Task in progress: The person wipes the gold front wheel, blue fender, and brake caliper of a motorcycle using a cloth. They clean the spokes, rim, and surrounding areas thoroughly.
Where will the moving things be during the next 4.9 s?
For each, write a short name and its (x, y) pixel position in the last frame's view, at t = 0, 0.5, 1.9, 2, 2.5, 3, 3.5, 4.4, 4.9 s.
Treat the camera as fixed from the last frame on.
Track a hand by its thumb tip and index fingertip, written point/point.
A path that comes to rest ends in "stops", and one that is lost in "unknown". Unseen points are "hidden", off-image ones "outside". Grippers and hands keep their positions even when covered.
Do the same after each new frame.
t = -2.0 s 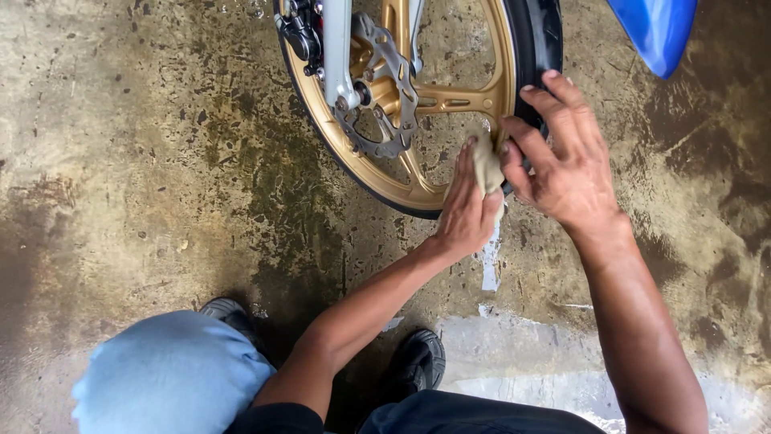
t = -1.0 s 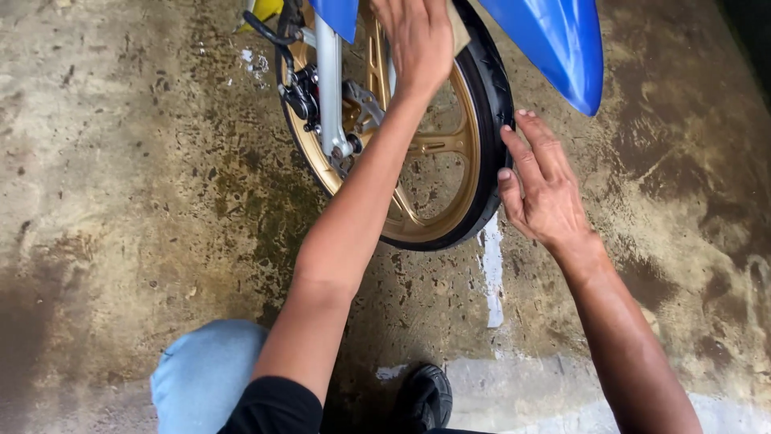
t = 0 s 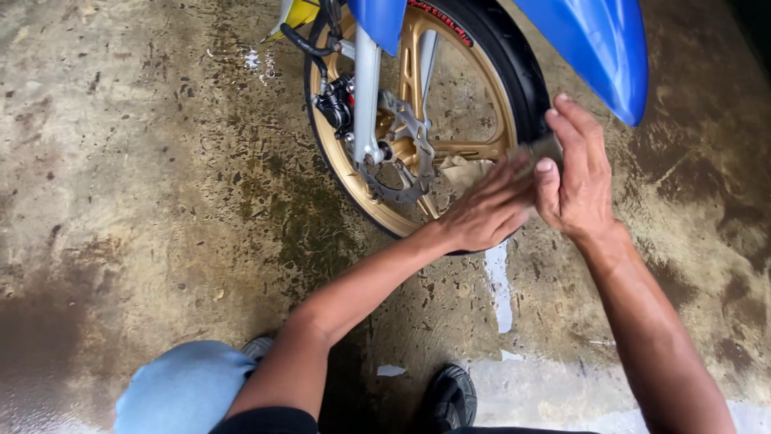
beige cloth: (536, 157) (462, 177) (453, 85) (454, 43) (497, 157) (490, 147) (489, 173) (482, 167) (421, 26)
gold motorcycle front wheel with black tire: (424, 130) (424, 130) (424, 130) (424, 130) (424, 130) (424, 130) (389, 129) stops
left hand: (534, 209)/(557, 181) (471, 125)/(491, 119) (349, 94)/(352, 89) (351, 96)/(352, 90) (358, 100)/(350, 83) (363, 80)/(338, 60) (362, 91)/(330, 44) (364, 92)/(335, 43) (364, 96)/(338, 48)
right hand: (542, 162)/(548, 108) (462, 149)/(481, 111) (466, 120)/(457, 94) (451, 76)/(433, 46) (485, 173)/(475, 143) (478, 170)/(485, 147) (473, 181)/(479, 162) (475, 191)/(480, 159) (419, 47)/(415, 9)

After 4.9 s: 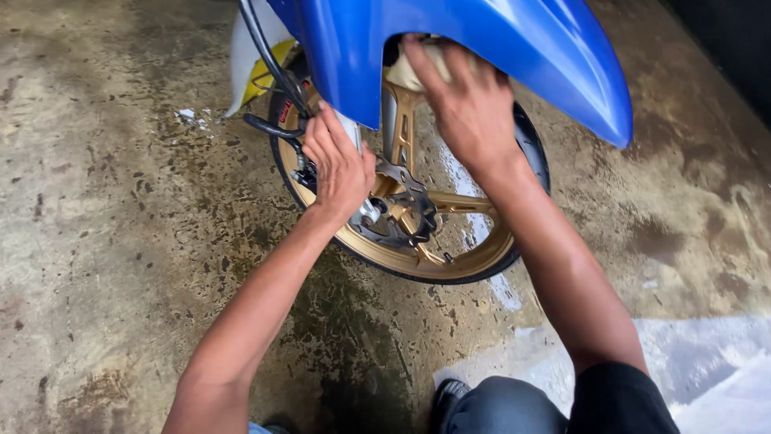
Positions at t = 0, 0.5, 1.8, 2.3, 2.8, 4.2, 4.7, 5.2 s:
beige cloth: (422, 66) (516, 217) (471, 98) (526, 205) (406, 67) (498, 135) (486, 263) (489, 242)
left hand: (360, 141)/(328, 104) (361, 140)/(326, 105) (357, 139)/(325, 105) (359, 137)/(326, 103) (359, 140)/(324, 109) (391, 186)/(390, 155) (428, 254)/(446, 234) (457, 272)/(463, 248)
right hand: (423, 87)/(413, 51) (496, 225)/(516, 202) (461, 108)/(447, 72) (513, 224)/(529, 199) (418, 87)/(421, 39) (477, 164)/(471, 142) (488, 265)/(478, 256) (506, 257)/(496, 255)

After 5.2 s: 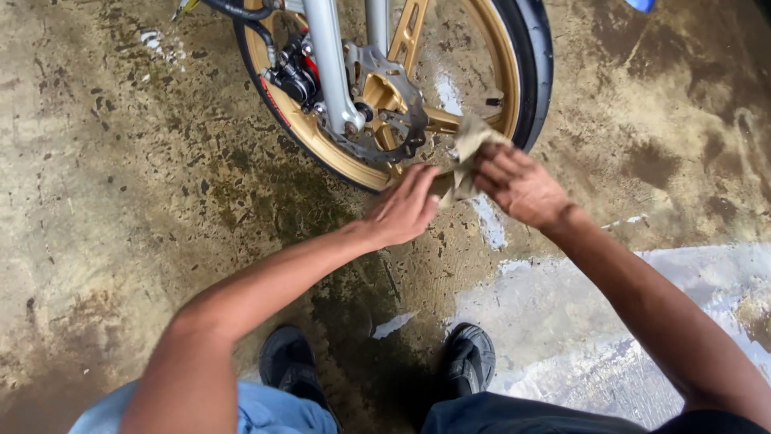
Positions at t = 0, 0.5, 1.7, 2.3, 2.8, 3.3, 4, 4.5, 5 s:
beige cloth: (465, 157) (475, 164) (395, 193) (391, 184) (197, 103) (349, 188) (482, 179) (362, 182) (434, 183)
gold motorcycle front wheel with black tire: (393, 82) (393, 82) (408, 80) (418, 74) (405, 79) (406, 82) (398, 77) stops
left hand: (430, 193)/(437, 167) (483, 186)/(473, 157) (388, 210)/(398, 192) (400, 205)/(399, 184) (217, 125)/(223, 101) (368, 196)/(364, 176) (481, 191)/(482, 176) (381, 183)/(377, 179) (433, 165)/(443, 176)
right hand: (482, 171)/(472, 169) (508, 102)/(502, 55) (488, 146)/(476, 122) (468, 185)/(457, 169) (442, 208)/(432, 189) (440, 204)/(435, 194) (502, 98)/(495, 70) (481, 177)/(544, 125) (510, 76)/(568, 11)

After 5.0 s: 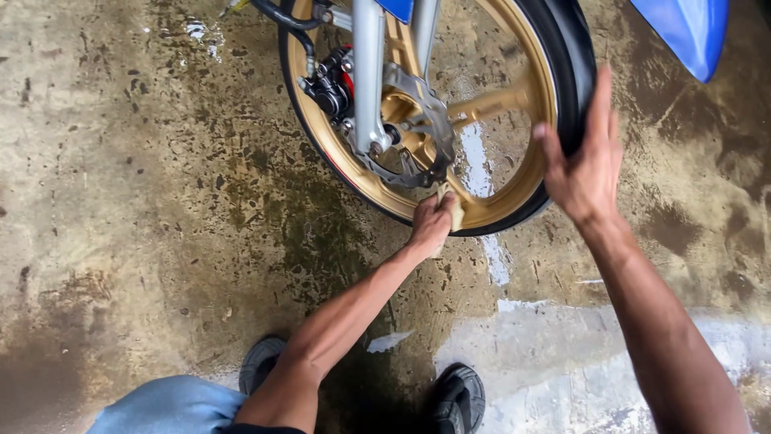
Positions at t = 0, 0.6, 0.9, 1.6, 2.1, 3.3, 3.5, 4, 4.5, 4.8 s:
beige cloth: (449, 211) (474, 213) (390, 194) (403, 200) (400, 170) (365, 49) (368, 83) (352, 47) (369, 168) (356, 103)
gold motorcycle front wheel with black tire: (431, 106) (436, 91) (442, 96) (440, 103) (397, 89) stops
left hand: (451, 193)/(460, 205) (457, 230)/(474, 218) (352, 226)/(365, 189) (405, 212)/(411, 207) (400, 161)/(394, 146) (345, 63)/(356, 18) (346, 99)/(356, 64) (335, 57)/(340, 19) (354, 162)/(350, 161) (347, 117)/(360, 91)
right hand: (538, 122)/(603, 69) (535, 126)/(551, 90) (494, 172)/(481, 150) (447, 236)/(435, 221) (422, 164)/(431, 150) (368, 64)/(383, 25) (377, 97)/(379, 61) (360, 61)/(378, 32) (380, 156)/(386, 156) (357, 128)/(371, 96)

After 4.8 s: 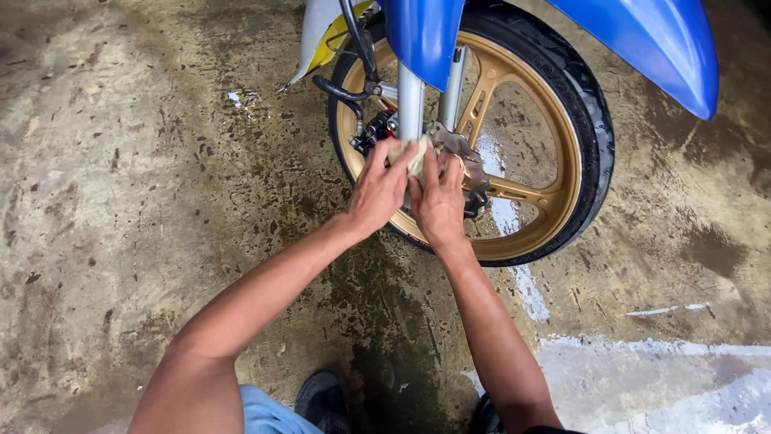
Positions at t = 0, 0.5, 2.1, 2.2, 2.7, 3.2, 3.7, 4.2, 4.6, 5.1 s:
beige cloth: (412, 154) (444, 133) (459, 215) (457, 188) (440, 202) (438, 207) (429, 198) (432, 187) (421, 200) (434, 207)
left hand: (405, 166)/(416, 144) (423, 150)/(432, 124) (411, 212)/(412, 212) (423, 214)/(424, 213) (422, 224)/(425, 213) (423, 212)/(433, 200) (401, 176)/(431, 165) (400, 189)/(432, 166) (401, 176)/(439, 176) (398, 161)/(458, 143)
right hand: (412, 174)/(425, 147) (461, 152)/(457, 126) (463, 221)/(447, 204) (463, 218)/(450, 192) (446, 219)/(463, 176) (443, 226)/(469, 179) (467, 239)/(469, 241) (436, 213)/(462, 186) (428, 215)/(457, 169) (460, 181)/(461, 181)

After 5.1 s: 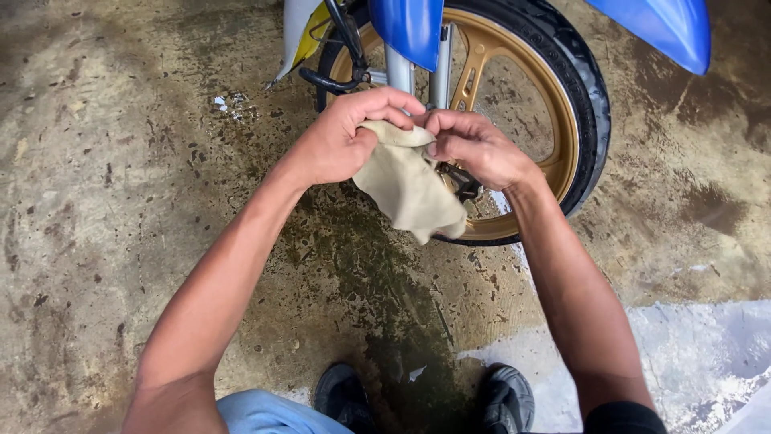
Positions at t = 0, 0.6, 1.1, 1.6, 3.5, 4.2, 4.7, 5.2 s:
beige cloth: (407, 181) (411, 162) (466, 100) (396, 138) (366, 194) (365, 190) (362, 201) (340, 205)
left hand: (366, 137)/(423, 112) (378, 115)/(399, 81) (458, 171)/(428, 77) (386, 128)/(390, 102) (369, 220)/(368, 184) (358, 189)/(358, 184) (368, 227)/(371, 215) (339, 222)/(346, 197)
right hand: (433, 152)/(434, 152) (453, 143)/(441, 126) (531, 62)/(526, 49) (418, 198)/(406, 121) (380, 200)/(378, 194) (352, 212)/(360, 210) (368, 193)/(367, 188) (361, 208)/(358, 199)

